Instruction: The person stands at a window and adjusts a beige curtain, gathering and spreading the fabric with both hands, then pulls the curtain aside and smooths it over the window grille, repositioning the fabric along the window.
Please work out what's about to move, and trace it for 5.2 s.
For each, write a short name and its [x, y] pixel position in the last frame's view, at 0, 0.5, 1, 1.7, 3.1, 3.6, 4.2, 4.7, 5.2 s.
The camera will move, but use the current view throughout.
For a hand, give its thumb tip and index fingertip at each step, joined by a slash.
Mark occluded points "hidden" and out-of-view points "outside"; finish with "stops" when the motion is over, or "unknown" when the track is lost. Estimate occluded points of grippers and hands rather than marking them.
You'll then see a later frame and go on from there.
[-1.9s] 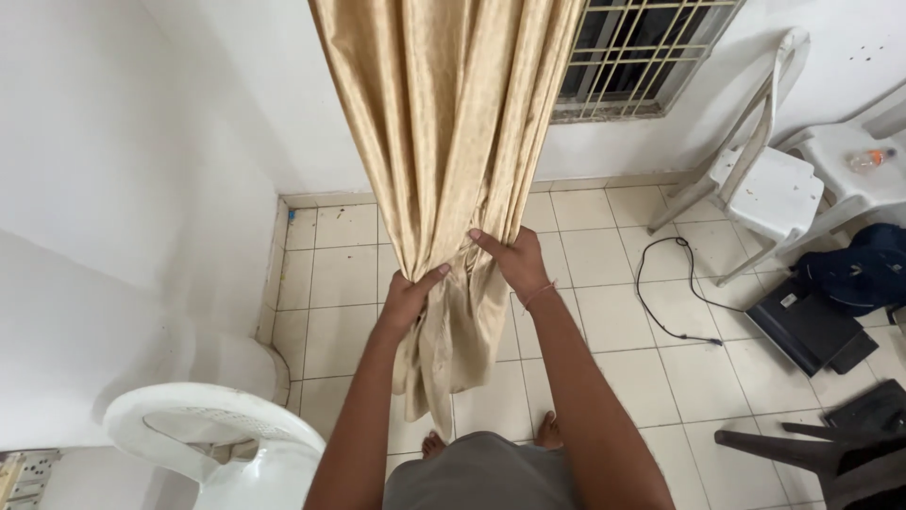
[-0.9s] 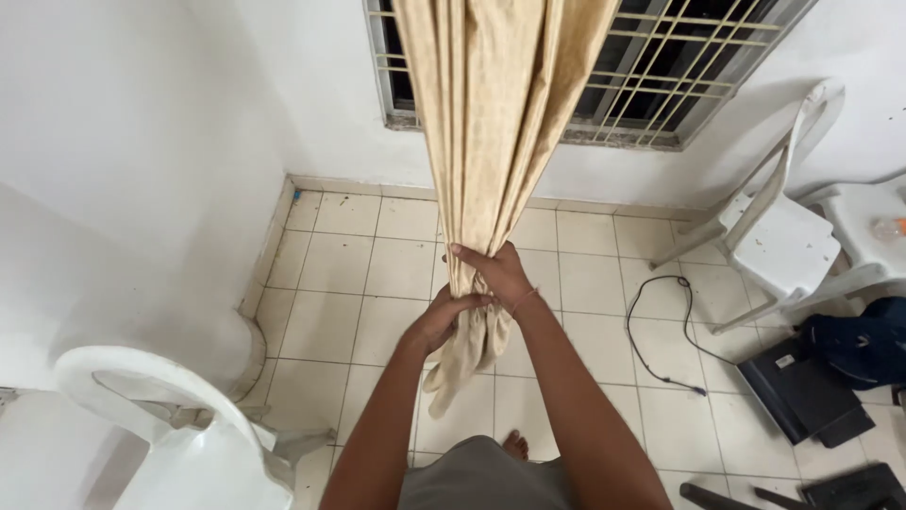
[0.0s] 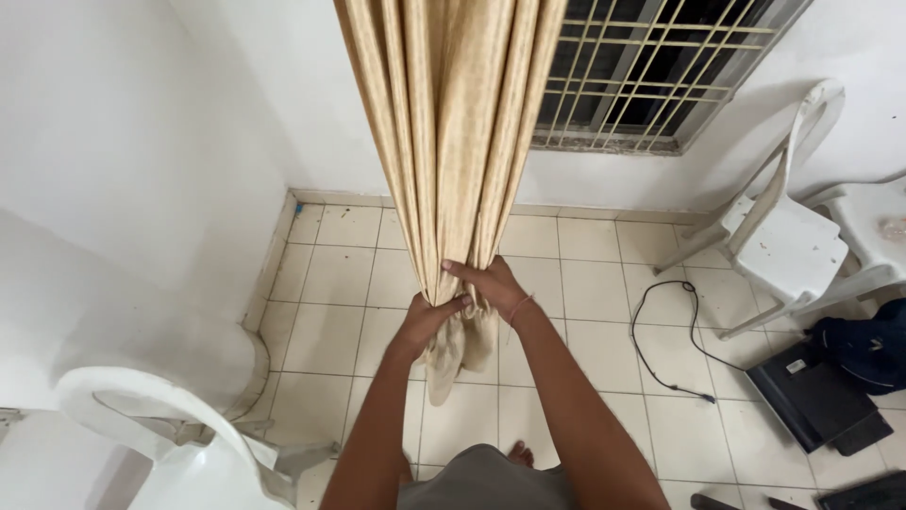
beige curtain: [453, 163] [419, 150] [431, 156] [455, 154] [446, 174] [429, 155] [436, 143] [446, 145] [439, 152]
left hand: [463, 300]/[460, 287] [423, 309]/[423, 283] [433, 307]/[432, 283] [453, 300]/[450, 292] [422, 292]/[419, 291] [405, 288]/[406, 289] [393, 285]/[387, 287] [449, 257]/[441, 246] [402, 258]/[405, 261]
right hand: [447, 263]/[451, 254] [416, 252]/[424, 249] [418, 251]/[432, 247] [453, 263]/[458, 255] [489, 259]/[494, 254] [451, 256]/[460, 248] [463, 255]/[480, 247] [426, 280]/[431, 270] [470, 262]/[470, 249]

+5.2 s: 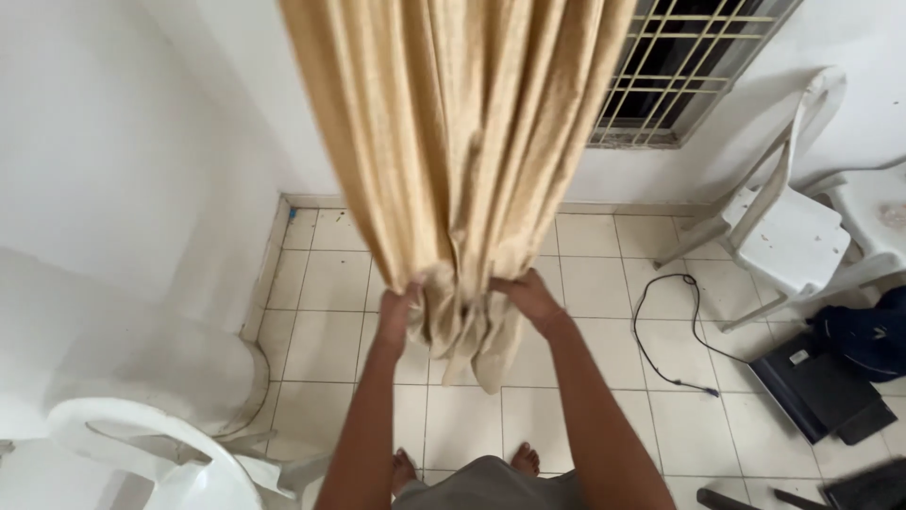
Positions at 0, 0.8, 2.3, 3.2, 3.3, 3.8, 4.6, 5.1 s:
beige curtain: [456, 170] [467, 163] [453, 148] [476, 126] [472, 123] [471, 115] [483, 43] [494, 11]
left hand: [419, 279]/[421, 281] [470, 297]/[467, 284] [380, 269]/[370, 277] [467, 235]/[462, 230] [451, 240]/[447, 234] [437, 182]/[408, 185] [438, 84]/[409, 67] [456, 39]/[440, 42]
right hand: [489, 283]/[488, 268] [469, 268]/[470, 256] [532, 245]/[533, 254] [482, 221]/[484, 202] [502, 226]/[506, 207] [509, 183]/[514, 165] [551, 61]/[559, 55] [545, 9]/[539, 12]

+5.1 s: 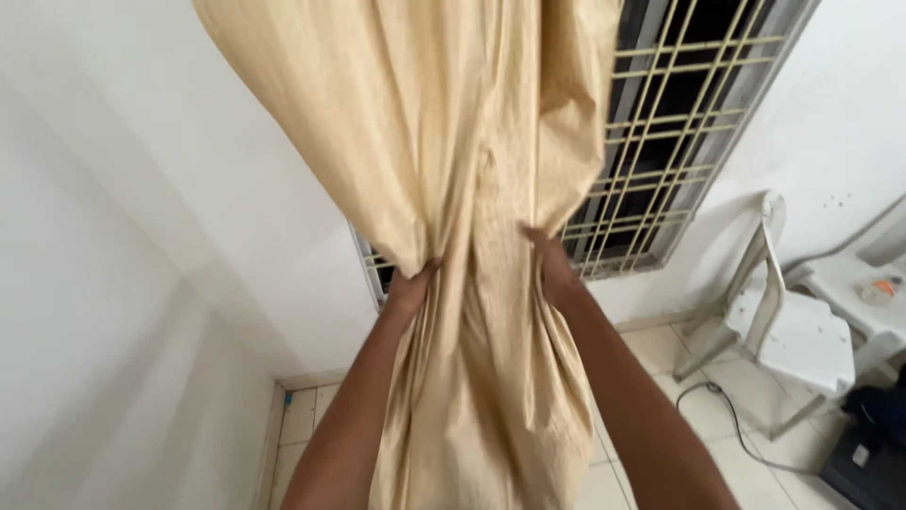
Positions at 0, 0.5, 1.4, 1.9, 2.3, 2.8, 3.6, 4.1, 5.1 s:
beige curtain: [467, 234] [438, 203] [423, 265] [466, 281] [479, 310] [459, 381] [434, 490] [429, 505] [413, 485]
left hand: [438, 258]/[421, 256] [456, 278]/[464, 273] [412, 381]/[423, 382] [438, 402]/[458, 403] [466, 475]/[473, 473] outside outside outside outside
right hand: [514, 235]/[506, 232] [506, 246]/[518, 216] [446, 288]/[451, 251] [481, 356]/[491, 346] [422, 416]/[452, 394] [474, 438]/[430, 394] outside outside outside

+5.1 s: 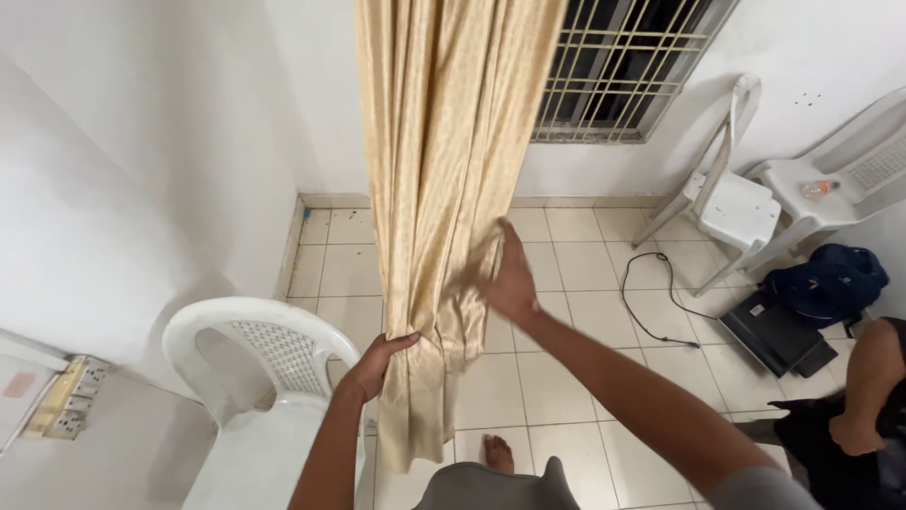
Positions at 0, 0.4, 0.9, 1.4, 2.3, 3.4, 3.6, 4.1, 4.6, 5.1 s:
beige curtain: [442, 198] [429, 190] [459, 176] [461, 186] [487, 142] [467, 131] [470, 132] [475, 142] [452, 141] [457, 138]
left hand: [415, 335]/[419, 334] [365, 318]/[373, 324] [408, 305]/[392, 311] [420, 309]/[411, 312] [476, 278]/[454, 249] [421, 231]/[418, 242] [460, 238]/[456, 240] [426, 243]/[418, 249] [401, 251]/[397, 254] [399, 253]/[385, 263]
right hand: [458, 268]/[483, 235] [491, 243]/[488, 247] [495, 249]/[506, 246] [499, 259]/[486, 256] [476, 290]/[475, 281] [507, 243]/[507, 243] [474, 251]/[470, 240] [502, 240]/[501, 232] [485, 249]/[491, 235] [486, 245]/[491, 242]

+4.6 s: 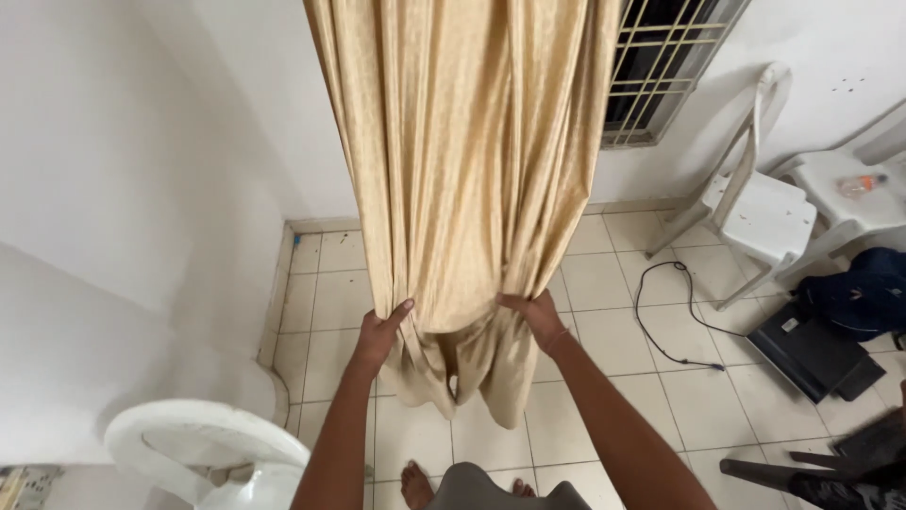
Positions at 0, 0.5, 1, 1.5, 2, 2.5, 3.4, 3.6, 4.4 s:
beige curtain: [460, 184] [466, 179] [489, 188] [506, 168] [480, 130] [455, 113] [458, 56] [455, 49] [428, 10]
left hand: [412, 302]/[408, 302] [411, 300]/[398, 307] [458, 320]/[460, 317] [517, 233]/[507, 224] [456, 220]/[441, 234] [454, 212]/[449, 205] [434, 76]/[422, 86] [430, 89]/[423, 89] [355, 12]/[344, 8]
right hand: [499, 297]/[505, 278] [500, 292]/[505, 284] [483, 304]/[493, 295] [489, 305]/[494, 281] [517, 203]/[514, 209] [474, 198]/[478, 186] [479, 87]/[488, 95] [487, 110]/[497, 113] outside/[520, 1]

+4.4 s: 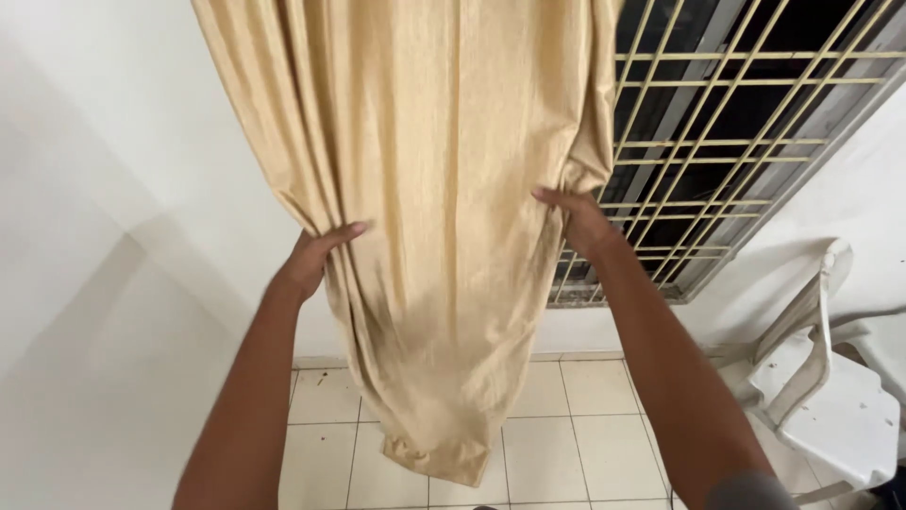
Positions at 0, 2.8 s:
beige curtain: [439, 213] outside
left hand: [360, 226]/[350, 209] outside

